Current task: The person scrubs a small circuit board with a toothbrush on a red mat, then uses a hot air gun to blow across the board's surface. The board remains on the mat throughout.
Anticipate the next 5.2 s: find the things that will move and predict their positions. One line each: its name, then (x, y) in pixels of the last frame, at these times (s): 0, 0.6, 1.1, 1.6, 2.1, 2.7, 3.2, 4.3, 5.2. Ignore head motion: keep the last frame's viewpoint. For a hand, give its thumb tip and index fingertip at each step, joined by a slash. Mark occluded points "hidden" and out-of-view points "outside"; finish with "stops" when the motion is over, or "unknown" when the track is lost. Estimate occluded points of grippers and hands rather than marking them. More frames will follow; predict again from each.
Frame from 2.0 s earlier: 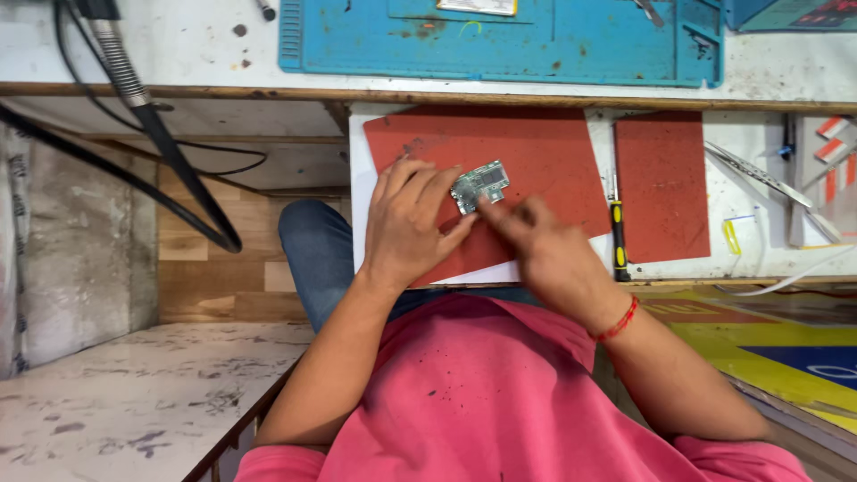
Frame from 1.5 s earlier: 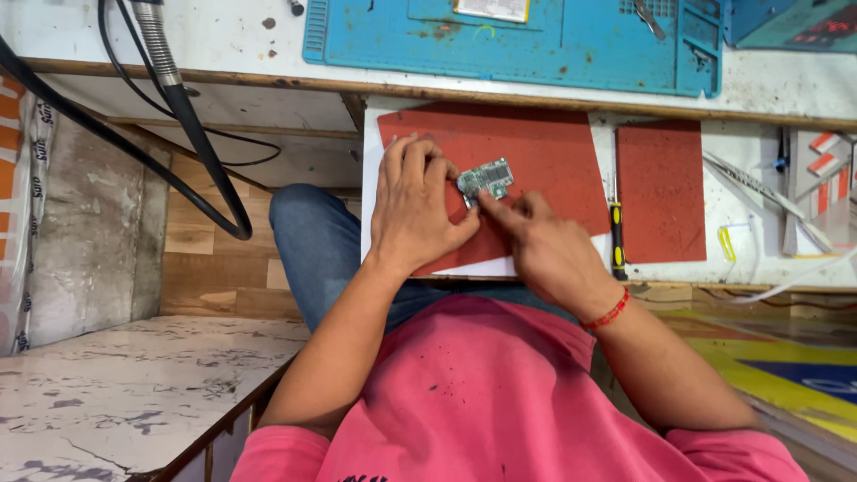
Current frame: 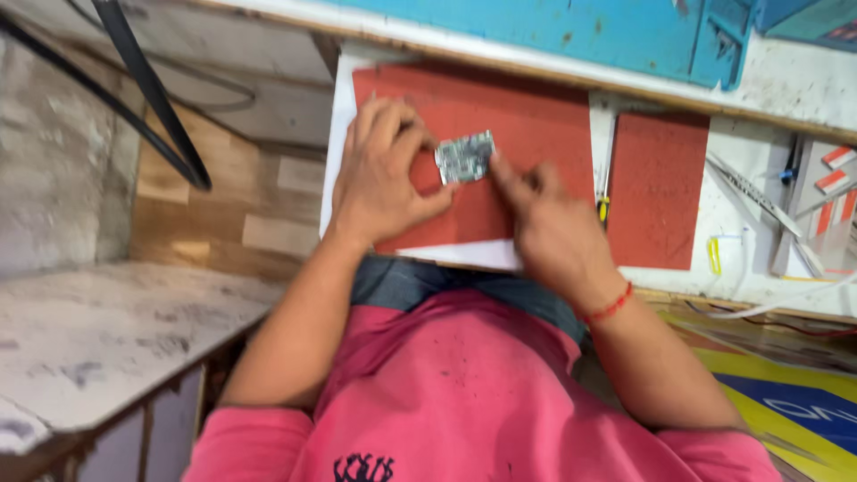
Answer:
toothbrush: (487, 150) (481, 158) (487, 157) (477, 172) (494, 139) (490, 154) (482, 166) (509, 126) (506, 133)
left hand: (448, 190)/(426, 152) (477, 180)/(460, 127) (471, 184)/(452, 134) (472, 180)/(452, 127) (470, 180)/(454, 137) stops
right hand: (527, 214)/(500, 165) (516, 212)/(491, 160) (534, 215)/(500, 163) (527, 224)/(488, 170) (530, 197)/(496, 150) (535, 197)/(505, 148) (540, 208)/(504, 158) (542, 197)/(513, 146) (539, 203)/(508, 151)

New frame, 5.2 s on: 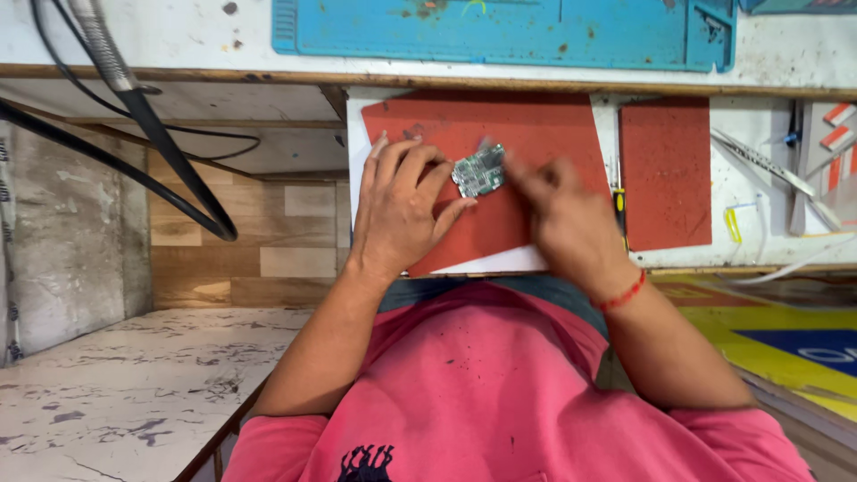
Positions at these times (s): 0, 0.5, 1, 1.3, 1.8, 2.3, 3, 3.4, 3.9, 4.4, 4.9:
toothbrush: (494, 154) (498, 143) (503, 142) (480, 181) (467, 184) (482, 184) (500, 137) (490, 163) (485, 154) (493, 143) (495, 141)
right hand: (534, 215)/(498, 171) (535, 213)/(498, 168) (542, 207)/(508, 161) (538, 220)/(504, 172) (528, 216)/(489, 174) (518, 222)/(480, 169) (532, 201)/(501, 156) (530, 202)/(496, 164) (529, 209)/(491, 165) (529, 205)/(495, 161) (529, 199)/(499, 155)

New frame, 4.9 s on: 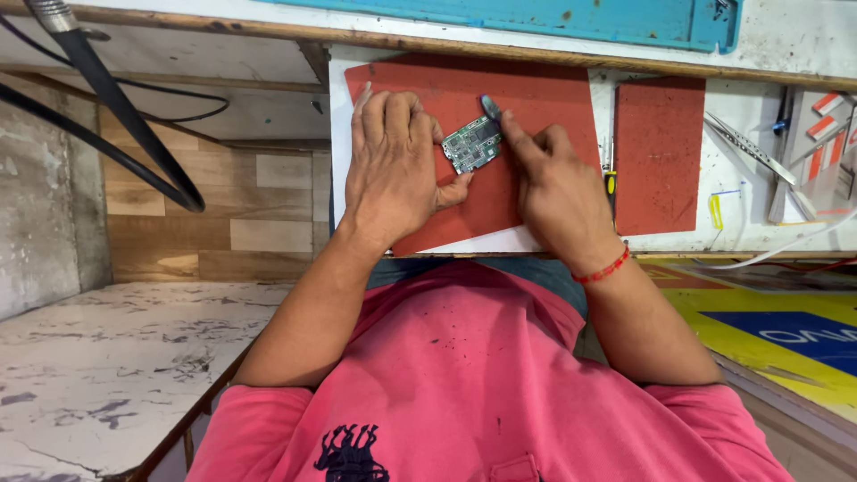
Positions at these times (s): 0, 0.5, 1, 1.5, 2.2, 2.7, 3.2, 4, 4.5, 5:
toothbrush: (494, 112) (487, 118) (470, 146) (478, 163) (491, 116) (498, 112) (497, 117) (485, 147) (479, 147) (476, 147)
left hand: (468, 183)/(436, 136) (464, 175)/(438, 133) (460, 170)/(439, 129) (460, 173)/(437, 121) (462, 178)/(444, 127) (464, 176)/(445, 133) (475, 179)/(455, 131) (470, 176)/(455, 129) (469, 178)/(452, 136) (467, 178)/(451, 136)
right hand: (526, 174)/(498, 127) (527, 177)/(496, 129) (529, 185)/(493, 141) (521, 199)/(481, 148) (523, 184)/(490, 140) (528, 182)/(499, 133) (530, 182)/(500, 131) (531, 194)/(493, 144) (529, 193)/(490, 143) (521, 199)/(487, 148)

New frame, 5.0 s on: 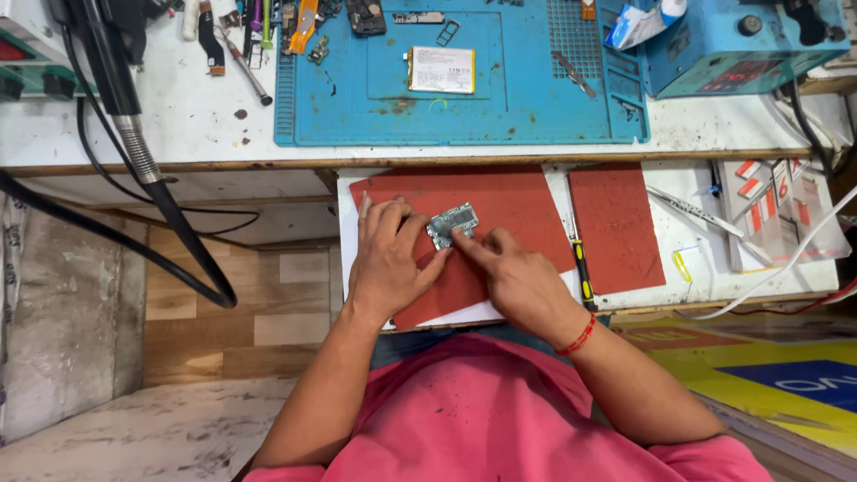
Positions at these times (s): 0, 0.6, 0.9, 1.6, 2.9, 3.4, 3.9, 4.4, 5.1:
toothbrush: (449, 230) (454, 223) (466, 210) (459, 227) (461, 201) (455, 200) (454, 205) (448, 204) (459, 199)
right hand: (493, 271)/(458, 231) (496, 266)/(464, 227) (502, 256)/(477, 219) (497, 259)/(464, 223) (502, 244)/(474, 209) (495, 243)/(466, 207) (495, 249)/(466, 215) (490, 248)/(459, 211) (492, 240)/(470, 206)

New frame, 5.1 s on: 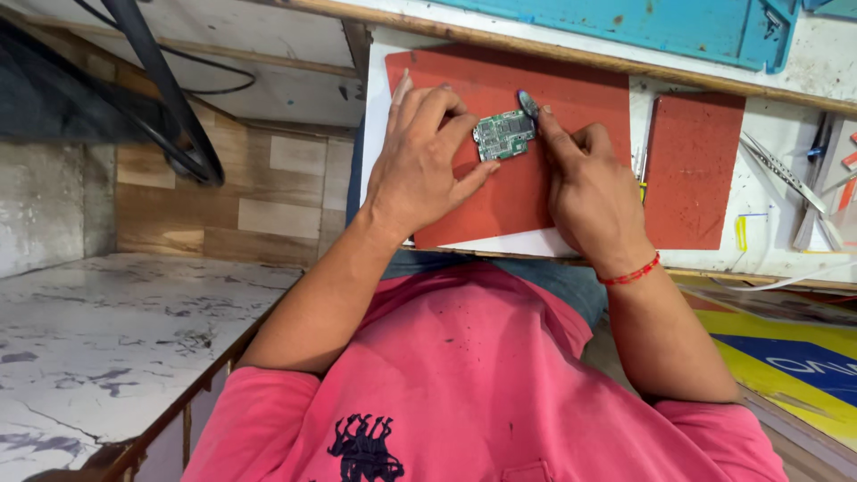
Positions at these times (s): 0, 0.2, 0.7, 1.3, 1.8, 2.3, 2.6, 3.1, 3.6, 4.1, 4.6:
toothbrush: (530, 107) (514, 131) (504, 141) (528, 105) (528, 103) (532, 105) (516, 122) (517, 116) (513, 124) (520, 131) (516, 97)
right hand: (558, 165)/(541, 118) (553, 183)/(524, 138) (551, 190)/(519, 142) (555, 165)/(539, 119) (560, 169)/(537, 116) (554, 161)/(542, 116) (563, 182)/(529, 135) (559, 181)/(529, 130) (561, 188)/(524, 141) (562, 192)/(532, 134) (547, 166)/(520, 110)

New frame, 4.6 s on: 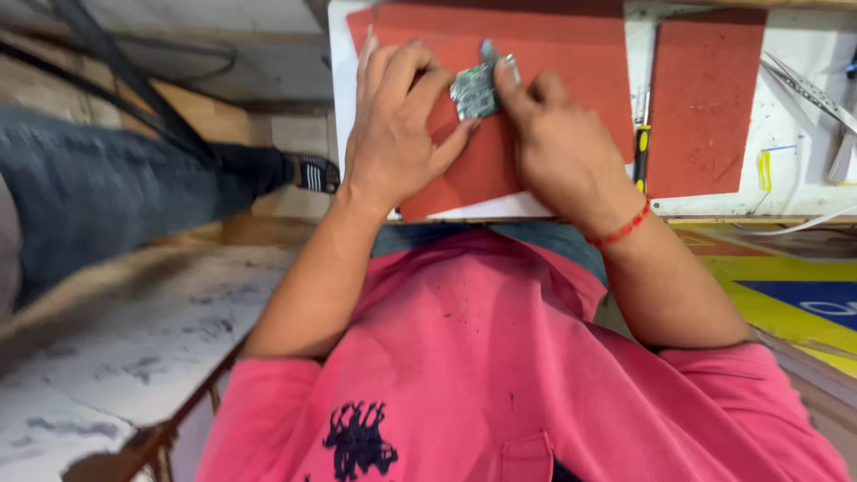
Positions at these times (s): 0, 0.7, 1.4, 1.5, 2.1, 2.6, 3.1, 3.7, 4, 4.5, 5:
toothbrush: (491, 59) (504, 67) (501, 70) (484, 95) (485, 96) (484, 103) (493, 92) (486, 70) (476, 108) (485, 109) (474, 100)
right hand: (528, 133)/(497, 73) (551, 131)/(519, 77) (547, 131)/(511, 85) (541, 143)/(495, 101) (531, 145)/(496, 98) (533, 150)/(500, 106) (542, 143)/(508, 94) (530, 134)/(499, 86) (526, 149)/(489, 112) (523, 154)/(493, 108) (518, 158)/(482, 106)

